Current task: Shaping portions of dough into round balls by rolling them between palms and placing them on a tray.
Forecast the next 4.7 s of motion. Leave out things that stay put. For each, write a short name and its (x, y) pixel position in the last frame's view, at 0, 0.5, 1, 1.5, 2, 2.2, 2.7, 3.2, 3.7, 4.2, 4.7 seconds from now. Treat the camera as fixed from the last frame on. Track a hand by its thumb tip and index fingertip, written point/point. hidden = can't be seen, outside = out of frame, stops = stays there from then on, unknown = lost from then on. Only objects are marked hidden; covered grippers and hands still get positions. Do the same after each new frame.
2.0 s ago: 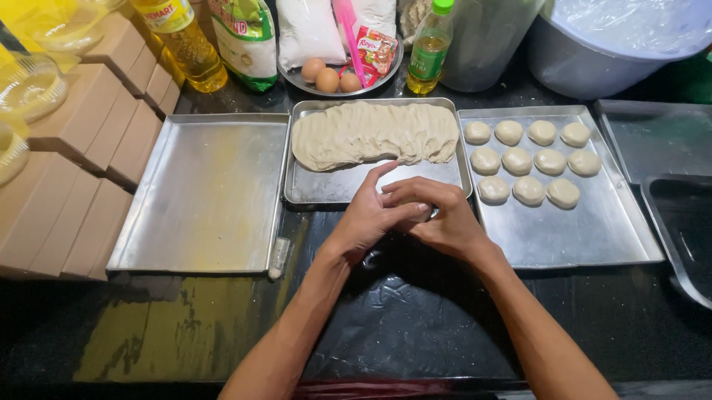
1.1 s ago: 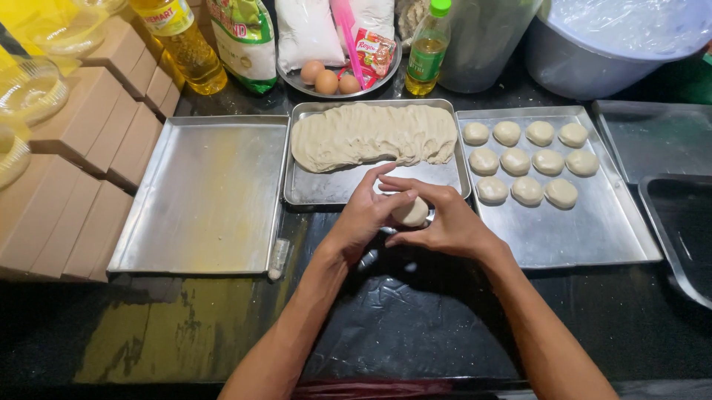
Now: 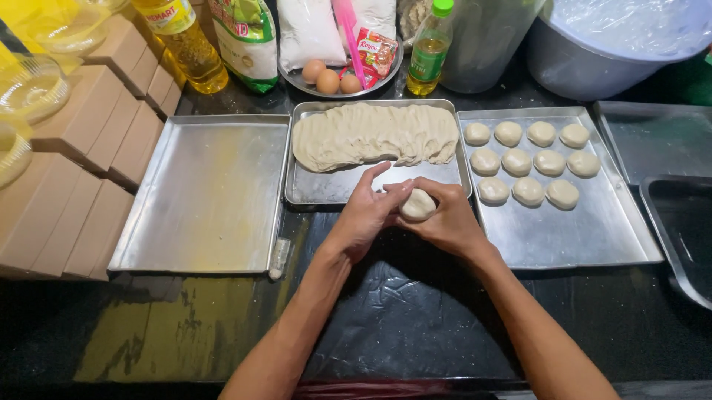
left hand: (406, 186)/(391, 164) (421, 207)/(395, 157) (400, 180)/(391, 163) (421, 203)/(400, 163) (405, 183)/(393, 162) (390, 173)/(396, 163) (386, 170)/(400, 164) (388, 171)/(401, 163) (372, 162)/(393, 166) stops
right hand: (392, 217)/(392, 188) (401, 221)/(393, 179) (395, 227)/(392, 177) (396, 214)/(409, 191) (394, 219)/(395, 186) (389, 220)/(394, 190) (395, 207)/(395, 177) (396, 204)/(397, 177) (396, 213)/(393, 183) (404, 197)/(397, 169) (407, 193)/(399, 182)

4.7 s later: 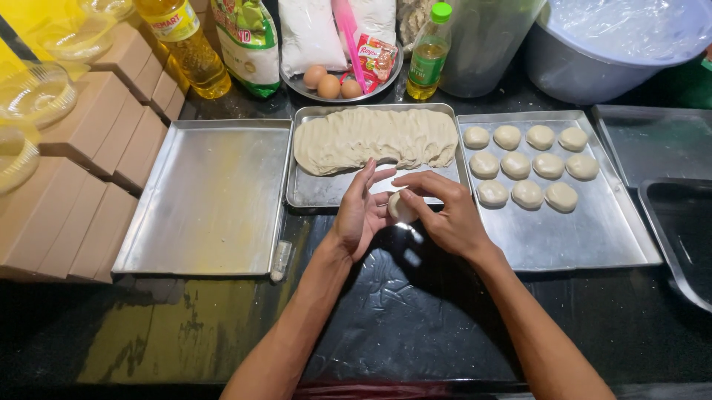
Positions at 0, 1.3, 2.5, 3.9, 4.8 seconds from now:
left hand: (368, 163)/(396, 171) (360, 161)/(385, 161) (375, 168)/(402, 174) (381, 173)/(397, 169) (377, 170)/(403, 167)

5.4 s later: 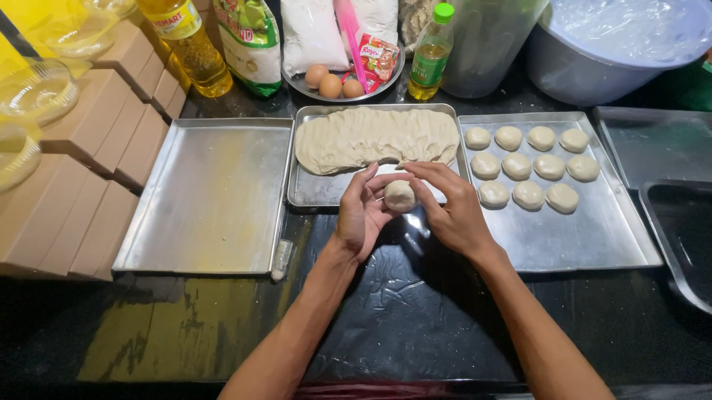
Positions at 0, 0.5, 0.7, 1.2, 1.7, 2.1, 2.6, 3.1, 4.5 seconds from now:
smooth round dough ball: (399, 197) (395, 193) (394, 194) (450, 172) (619, 170) (611, 172) (612, 179) (611, 178) (605, 184)
left hand: (369, 165)/(409, 175) (362, 163)/(395, 166) (362, 163)/(401, 169) (370, 161)/(408, 170) (420, 168)/(442, 175) (427, 167)/(450, 175) (432, 166)/(453, 179) (424, 168)/(445, 180) (425, 172)/(445, 182)
right hand: (414, 184)/(406, 167) (397, 200)/(399, 176) (394, 200)/(397, 169) (468, 156)/(447, 152) (619, 167)/(619, 156) (613, 163)/(617, 155) (615, 167)/(622, 157) (638, 173)/(618, 155) (644, 185)/(632, 185)

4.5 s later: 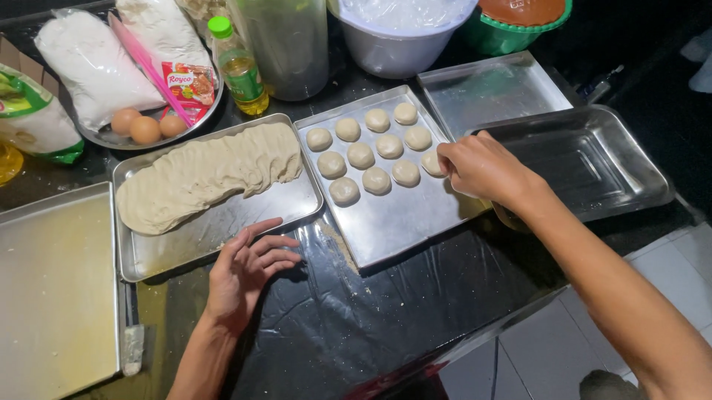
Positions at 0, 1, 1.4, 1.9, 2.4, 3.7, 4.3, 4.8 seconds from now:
left hand: (242, 230)/(281, 223) (235, 232)/(268, 229) (176, 228)/(190, 223) (161, 225)/(151, 223) (172, 231)/(154, 229) (126, 238)/(111, 232) (99, 244)/(95, 241) (102, 241)/(106, 235)
right hand: (455, 167)/(448, 168) (389, 210)/(382, 211) (281, 254)/(278, 252) (215, 231)/(207, 207) (243, 211)/(240, 173) (164, 231)/(144, 205) (145, 237)/(144, 214) (155, 230)/(137, 211)

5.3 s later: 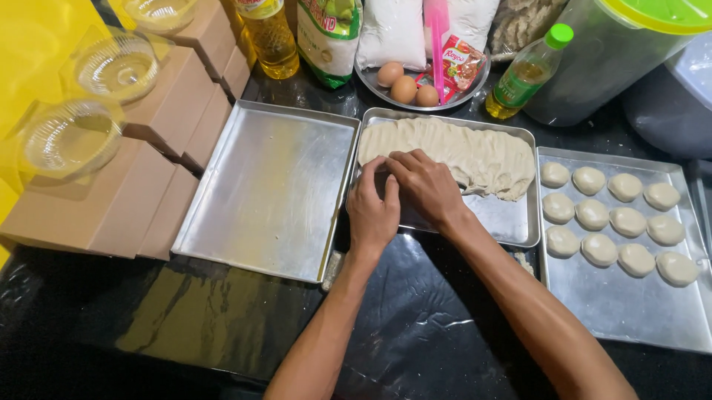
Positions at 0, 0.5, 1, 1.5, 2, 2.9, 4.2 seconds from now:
left hand: (392, 177)/(383, 158) (391, 183)/(380, 161) (403, 191)/(385, 147) (403, 191)/(393, 153) (416, 198)/(402, 150) (419, 200)/(409, 158) (443, 185)/(454, 184)
right hand: (398, 181)/(390, 163) (401, 188)/(394, 164) (416, 176)/(410, 165) (419, 184)/(413, 161) (432, 179)/(429, 172) (463, 177)/(459, 165) (469, 189)/(490, 177)

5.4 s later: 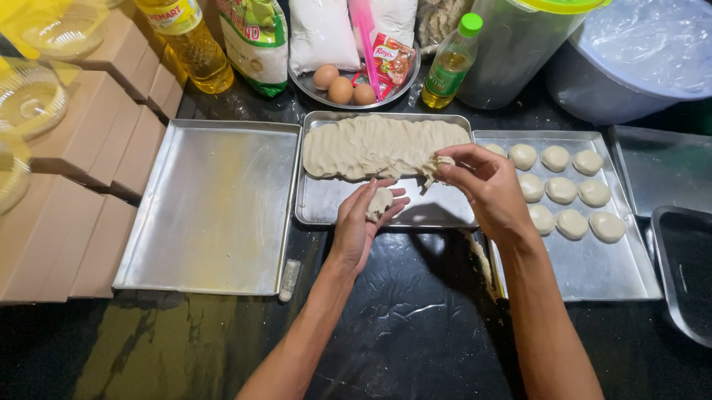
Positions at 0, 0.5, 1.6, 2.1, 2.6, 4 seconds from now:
left hand: (370, 181)/(394, 182) (396, 196)/(405, 187) (372, 183)/(369, 225) (378, 189)/(396, 178) (386, 188)/(401, 181) (397, 189)/(412, 213)
right hand: (443, 170)/(439, 156) (392, 218)/(390, 181) (444, 160)/(447, 151) (394, 212)/(394, 199) (435, 195)/(422, 178) (423, 202)/(419, 188)

